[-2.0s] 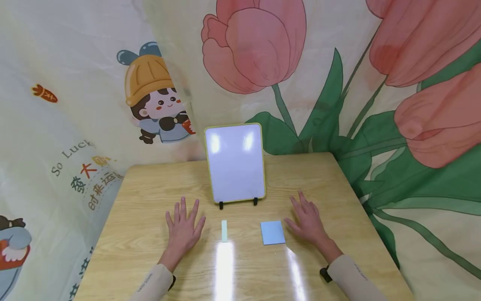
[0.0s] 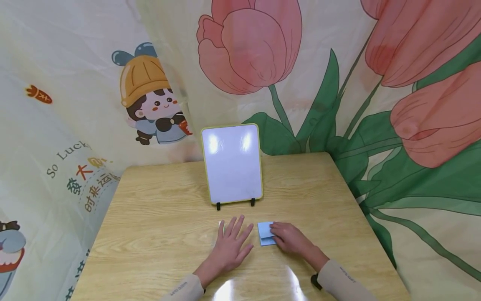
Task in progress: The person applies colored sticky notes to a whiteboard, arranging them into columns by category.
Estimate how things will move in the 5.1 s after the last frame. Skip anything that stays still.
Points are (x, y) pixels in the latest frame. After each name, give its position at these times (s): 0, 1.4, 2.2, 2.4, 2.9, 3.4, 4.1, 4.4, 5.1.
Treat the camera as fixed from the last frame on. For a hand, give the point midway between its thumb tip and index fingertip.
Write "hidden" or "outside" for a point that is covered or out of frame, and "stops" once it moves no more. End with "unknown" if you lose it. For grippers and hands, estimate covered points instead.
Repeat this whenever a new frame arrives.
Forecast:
blue square sticky note: (266, 231) (264, 223) (266, 218) (266, 217) (266, 215) (267, 213) (270, 208) (274, 201) (260, 177)
left hand: (251, 237) (268, 247) stops
right hand: (269, 236) (267, 223) (270, 215) (269, 214) (269, 211) (271, 209) (277, 203) (280, 199) (270, 178)

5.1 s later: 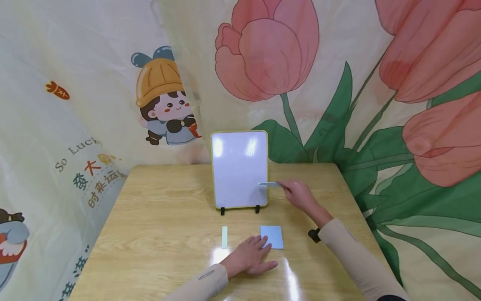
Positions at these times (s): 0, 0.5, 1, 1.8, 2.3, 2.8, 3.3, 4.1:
blue square sticky note: (268, 184) (249, 168) (235, 155) (224, 150) (223, 152) (224, 155) (225, 156) (224, 160)
right hand: (277, 185) (259, 167) (244, 153) (232, 151) (232, 153) (230, 158) (230, 161) (225, 164)

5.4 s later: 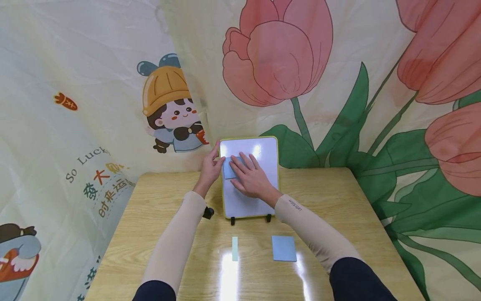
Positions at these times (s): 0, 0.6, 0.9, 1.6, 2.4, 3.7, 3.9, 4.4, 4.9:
left hand: (220, 148) (220, 148) (220, 148) (220, 148) (219, 149) (208, 205) (209, 210) (212, 219) (216, 224)
right hand: (228, 172) (238, 171) (235, 172) (232, 171) (242, 174) (297, 206) (300, 211) (299, 219) (294, 227)

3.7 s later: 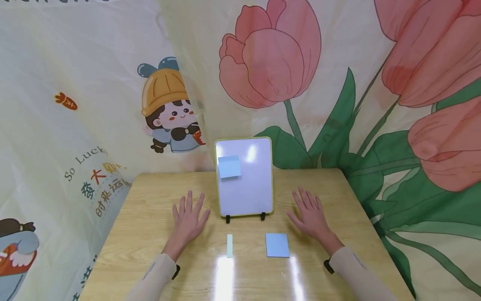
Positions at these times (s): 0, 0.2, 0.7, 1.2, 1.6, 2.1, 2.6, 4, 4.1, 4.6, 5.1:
left hand: (204, 203) (205, 208) (208, 216) (212, 221) (217, 225) (225, 232) (243, 242) (274, 269) unknown
right hand: (290, 204) (292, 208) (292, 216) (287, 224) (280, 232) (275, 245) (276, 250) (279, 244) (279, 243) (280, 241) (282, 240)

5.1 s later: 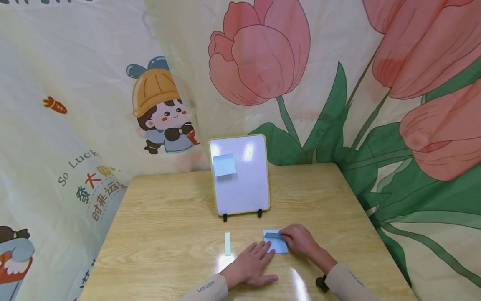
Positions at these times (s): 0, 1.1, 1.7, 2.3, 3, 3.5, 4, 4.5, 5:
blue square sticky note: (274, 235) (274, 230) (274, 229) (275, 227) (275, 226) (275, 225) (275, 224) stops
right hand: (279, 237) (279, 229) (279, 228) (278, 224) (279, 223) (280, 221) (281, 220) stops

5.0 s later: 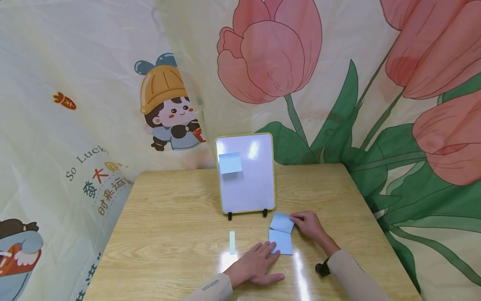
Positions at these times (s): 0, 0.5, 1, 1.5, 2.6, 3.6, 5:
blue square sticky note: (283, 222) (284, 221) (285, 219) (288, 213) (264, 189) (239, 178) (231, 185)
right hand: (289, 218) (292, 218) (294, 216) (295, 213) (273, 188) (247, 180) (238, 188)

